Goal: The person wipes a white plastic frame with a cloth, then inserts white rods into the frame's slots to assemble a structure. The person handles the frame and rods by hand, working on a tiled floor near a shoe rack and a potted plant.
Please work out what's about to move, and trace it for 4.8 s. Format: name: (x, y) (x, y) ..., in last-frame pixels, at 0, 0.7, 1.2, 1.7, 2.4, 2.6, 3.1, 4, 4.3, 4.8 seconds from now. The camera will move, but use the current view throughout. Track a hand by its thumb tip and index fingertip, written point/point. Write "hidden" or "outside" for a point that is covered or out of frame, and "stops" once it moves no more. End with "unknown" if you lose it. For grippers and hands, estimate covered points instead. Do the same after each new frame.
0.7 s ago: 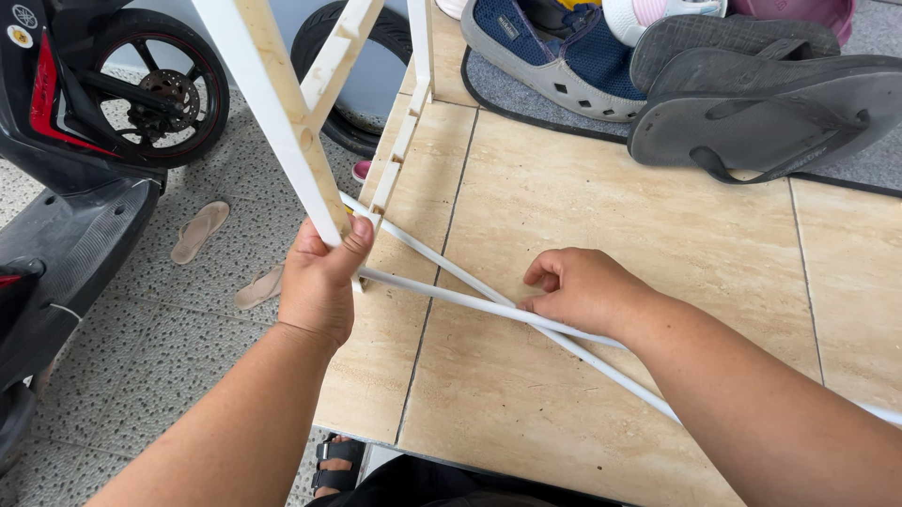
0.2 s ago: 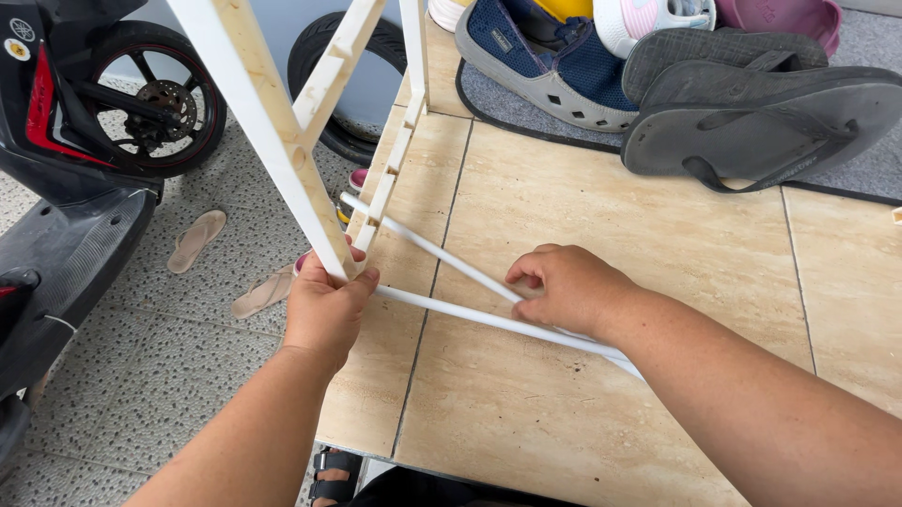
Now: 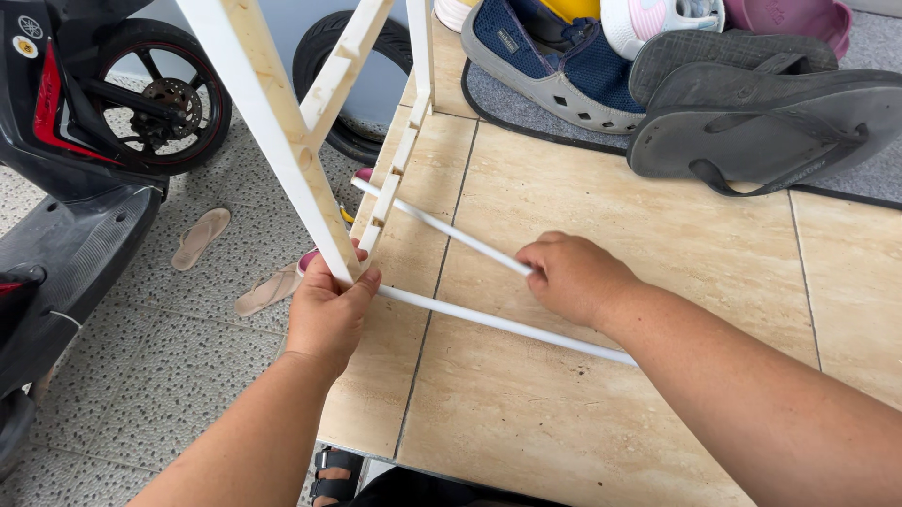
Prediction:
white plastic rack side frame: (341, 70) (328, 67) (331, 77) (347, 78) (424, 102) stops
white rod: (524, 269) (653, 280) stops
white rod: (613, 355) (613, 355) (639, 361) (545, 333) (654, 369) (654, 369) (656, 380) (812, 413) stops
left hand: (374, 272)/(363, 252) (368, 284)/(347, 248) (363, 300)/(355, 279) (363, 300)/(354, 289) (391, 317)/(283, 259) (554, 372)/(557, 295) (632, 385)/(589, 368) (779, 399)/(773, 371) (875, 483)/(858, 463) (878, 478)/(856, 462)
right hand: (529, 279)/(518, 269) (540, 284)/(542, 266) (467, 326)/(477, 325) (465, 321)/(476, 343) (613, 336)/(615, 314) (880, 433)/(901, 451) outside outside outside outside

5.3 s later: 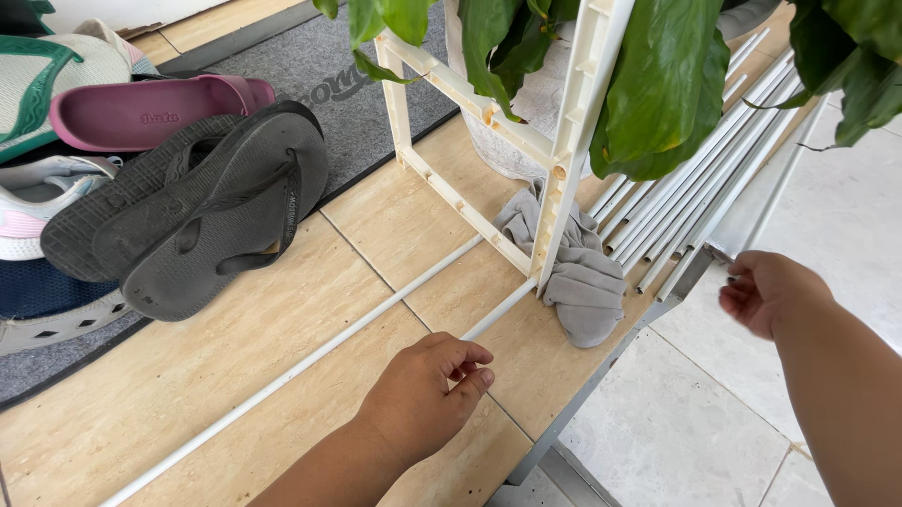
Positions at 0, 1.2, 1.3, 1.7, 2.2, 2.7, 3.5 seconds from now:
white rod: (782, 180) (636, 384) (618, 350) (530, 308) (512, 323) (620, 355) (531, 368)
grey cloth: (578, 275) (578, 275) (578, 275) (575, 274) (704, 262) (426, 497) (741, 302)
left hand: (489, 377)/(485, 367) outside/(378, 496) outside outside outside (374, 492)/(357, 506) (215, 478)/outside
right hand: (733, 266)/(728, 271) (512, 417)/(511, 413) (560, 354)/(572, 345) (581, 293)/(619, 252) (767, 221)/(735, 198) (477, 373)/(453, 370) (813, 181)/(766, 191)

